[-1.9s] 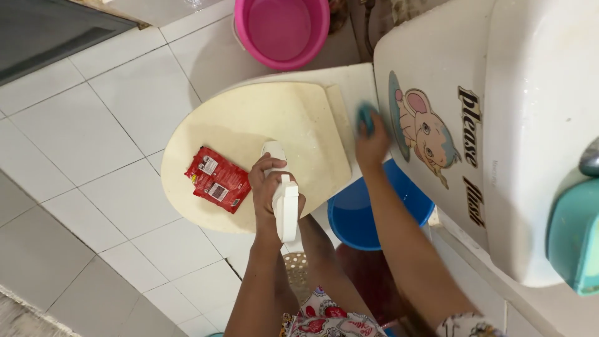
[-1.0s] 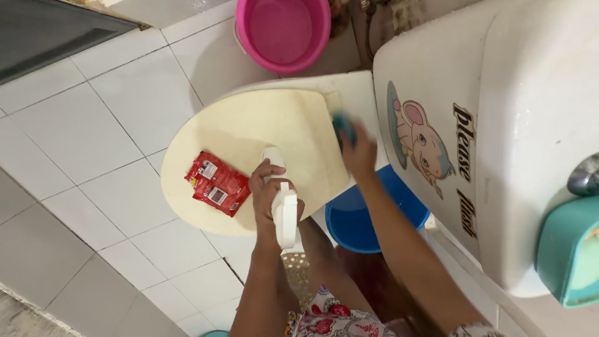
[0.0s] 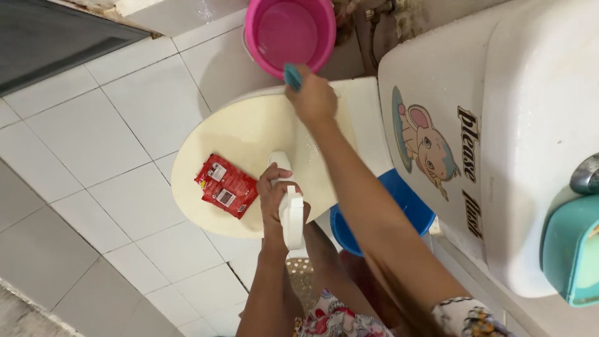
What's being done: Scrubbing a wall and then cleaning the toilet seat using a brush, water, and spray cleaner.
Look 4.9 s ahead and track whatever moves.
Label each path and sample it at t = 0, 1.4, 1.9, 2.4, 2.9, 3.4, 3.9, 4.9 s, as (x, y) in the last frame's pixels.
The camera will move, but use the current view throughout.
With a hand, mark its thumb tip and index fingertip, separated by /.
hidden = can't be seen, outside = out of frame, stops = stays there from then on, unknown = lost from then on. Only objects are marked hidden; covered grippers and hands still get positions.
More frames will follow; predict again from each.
teal scrub brush: (293, 78) (337, 79) (340, 95) (357, 137) (343, 196) (358, 183) (359, 182) (377, 124)
white spray bottle: (287, 195) (293, 183) (291, 195) (293, 203) (280, 199) (285, 204) (279, 205) (291, 193)
left hand: (306, 199)/(298, 191) (318, 188)/(304, 179) (311, 200)/(302, 191) (307, 200)/(305, 180) (294, 198)/(295, 188) (297, 204)/(299, 196) (294, 206)/(289, 186) (304, 193)/(304, 173)
right hand: (292, 87)/(299, 66) (315, 80)/(318, 61) (328, 101)/(339, 85) (351, 138)/(362, 130) (343, 191)/(347, 191) (353, 184)/(358, 184) (353, 185)/(369, 174) (367, 124)/(385, 114)

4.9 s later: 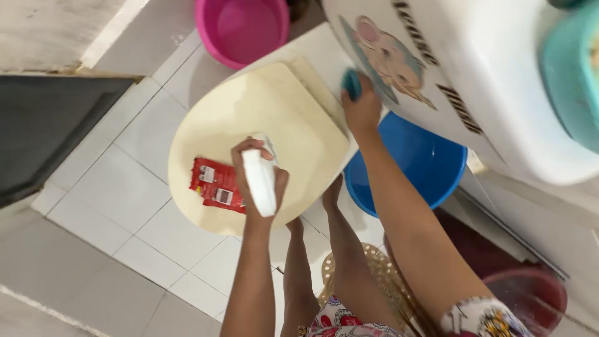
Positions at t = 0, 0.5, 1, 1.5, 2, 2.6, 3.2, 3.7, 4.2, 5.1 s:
teal scrub brush: (352, 85) (367, 99) (364, 96) (286, 37) (320, 49) (355, 94) (359, 160) (357, 159) (338, 180) (357, 137)
white spray bottle: (260, 173) (267, 162) (268, 157) (270, 153) (267, 163) (265, 164) (265, 159) (267, 159) (261, 161) (261, 154)
left hand: (278, 171)/(262, 148) (290, 160)/(271, 147) (285, 153)/(273, 141) (295, 151)/(276, 140) (287, 155)/(270, 139) (281, 157)/(268, 142) (283, 166)/(270, 143) (286, 168)/(271, 150) (282, 167)/(263, 145) (278, 156)/(262, 132)
right hand: (342, 90)/(355, 71) (357, 103)/(368, 82) (353, 97)/(364, 77) (284, 50)/(287, 33) (318, 58)/(325, 40) (347, 98)/(358, 80) (351, 159)/(360, 156) (357, 157)/(365, 156) (344, 171)/(351, 168) (350, 133)/(362, 127)

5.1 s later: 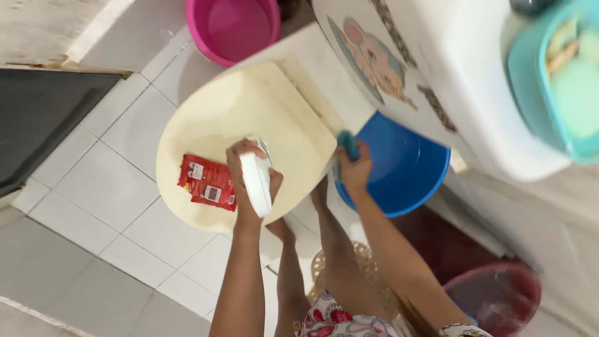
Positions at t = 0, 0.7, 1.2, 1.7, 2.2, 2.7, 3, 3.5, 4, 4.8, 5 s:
teal scrub brush: (345, 150) (342, 63) (333, 71) (281, 36) (259, 40) (226, 60) (190, 127) (182, 120) (209, 184) (299, 152) (273, 76)
white spray bottle: (256, 172) (266, 154) (265, 147) (263, 146) (258, 144) (276, 147) (311, 121) (319, 92) (286, 93) (208, 95) (200, 97)
left hand: (273, 173)/(259, 152) (282, 150)/(265, 138) (279, 148)/(262, 133) (278, 141)/(258, 129) (275, 144)/(254, 130) (285, 151)/(268, 132) (262, 170)/(255, 158) (248, 184)/(241, 177) (247, 149)/(230, 130) (223, 106)/(186, 83) (219, 97)/(176, 84)
right hand: (339, 146)/(350, 141) (337, 77)/(338, 46) (325, 78)/(330, 59) (277, 43)/(275, 31) (258, 46)/(249, 35) (219, 73)/(212, 65) (193, 136)/(191, 131) (183, 133)/(181, 125) (216, 177)/(214, 174) (293, 160)/(287, 146) (272, 94)/(278, 78)

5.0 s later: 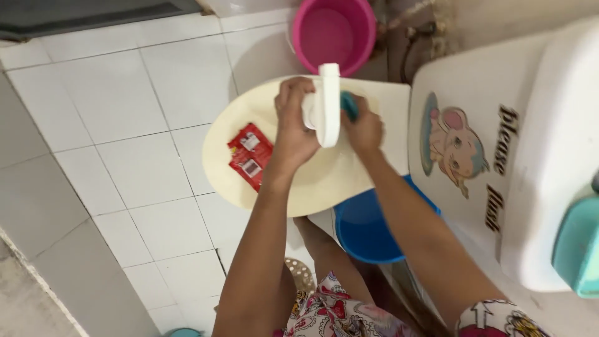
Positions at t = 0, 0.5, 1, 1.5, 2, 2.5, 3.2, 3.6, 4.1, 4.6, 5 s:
teal scrub brush: (349, 106) (351, 117) (352, 129) (349, 107) (345, 69) (218, 109) (215, 191) (272, 174) (326, 160) (338, 176) (253, 212)
white spray bottle: (319, 108) (352, 112) (431, 139) (406, 131) stops
red detergent packet: (251, 155) (251, 155) (251, 155) (251, 155) (249, 150) (121, 159) (174, 101) (344, 151) (387, 160) (387, 163) (372, 164)
left hand: (337, 120)/(316, 89) (385, 116)/(360, 78) (435, 155)/(437, 122) (398, 147)/(397, 99) (241, 155)/(226, 128) (131, 175)/(124, 174) (189, 107)/(180, 97) (373, 163)/(363, 149) (409, 163)/(382, 153) (401, 174)/(380, 168) (184, 160)/(169, 138)
right hand: (340, 120)/(350, 110) (337, 165)/(352, 151) (342, 140)/(358, 122) (340, 119)/(356, 101) (336, 75)/(352, 56) (211, 123)/(211, 119) (200, 196)/(203, 181) (291, 174)/(301, 157) (315, 167)/(329, 150) (327, 178)/(346, 169) (251, 220)/(254, 204)

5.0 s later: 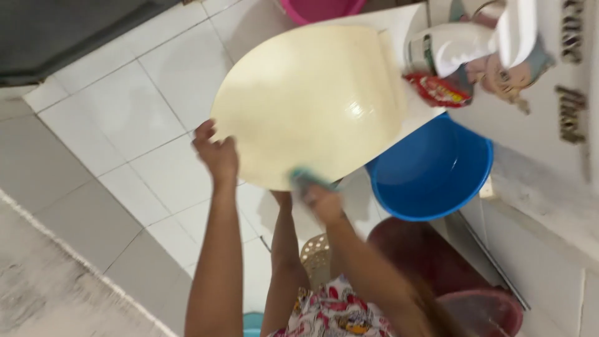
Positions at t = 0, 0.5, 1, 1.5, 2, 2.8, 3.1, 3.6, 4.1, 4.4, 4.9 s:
teal scrub brush: (309, 181) (283, 171) (251, 143) (234, 161) (313, 54) (316, 173) (334, 158) (272, 194) (323, 248) (365, 280) (382, 288)
blue water dipper: (425, 330) (425, 330) (425, 330) (425, 330) (425, 330) (425, 330) (425, 330) (425, 330) (425, 330) (413, 317) (444, 315)
left hand: (233, 139)/(215, 121) (218, 190)/(214, 165) (234, 192)/(225, 174) (224, 194)/(211, 179) (222, 168)/(208, 141) (233, 158)/(206, 146) (228, 157)/(201, 142) (279, 196)/(264, 185) (326, 250)/(317, 227) (369, 289)/(361, 258) (392, 298)/(377, 265)
right hand: (309, 190)/(308, 172) (280, 181)/(276, 165) (244, 148)/(247, 136) (228, 176)/(210, 155) (309, 75)/(323, 60) (309, 178)/(316, 164) (326, 156)/(343, 147) (287, 215)/(284, 197) (393, 303)/(383, 304) (409, 324)/(407, 334) (413, 315)/(415, 320)

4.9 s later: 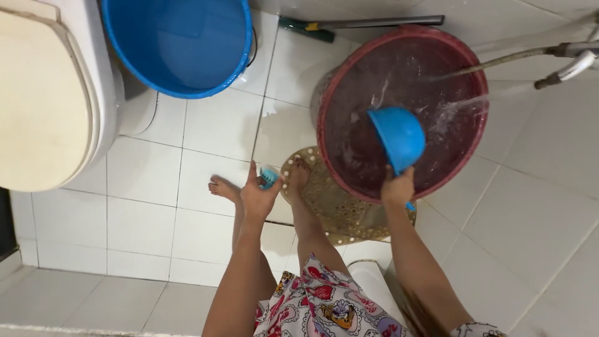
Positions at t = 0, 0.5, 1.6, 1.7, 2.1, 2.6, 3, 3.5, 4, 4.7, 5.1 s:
teal scrub brush: (269, 178) (266, 174) (30, 118) (34, 125) (48, 153) (64, 183) (156, 130) (182, 79) (223, 100) (84, 103) (56, 150)
blue water dipper: (398, 139) (361, 139) outside outside outside (162, 32) (193, 28) (201, 25) (233, 36) (38, 26) outside
large blue bucket: (178, 37) (178, 37) (178, 37) (178, 37) (178, 37) (178, 37) (178, 37) outside (182, 8) outside outside
left hand: (283, 179)/(250, 161) (280, 179)/(264, 157) (15, 146)/outside outside outside (71, 179)/(45, 176) (170, 113)/(177, 119) (190, 60)/(194, 69) (238, 90)/(231, 92) (64, 57)/(51, 42) (49, 118)/(4, 104)
right hand: (384, 166)/(398, 168) (344, 170)/(360, 159) outside outside outside (198, 85)/(202, 76) (225, 59)/(230, 50) (226, 48)/(236, 49) (265, 64)/(271, 62) (113, 85)/(127, 80) (54, 134)/(66, 123)

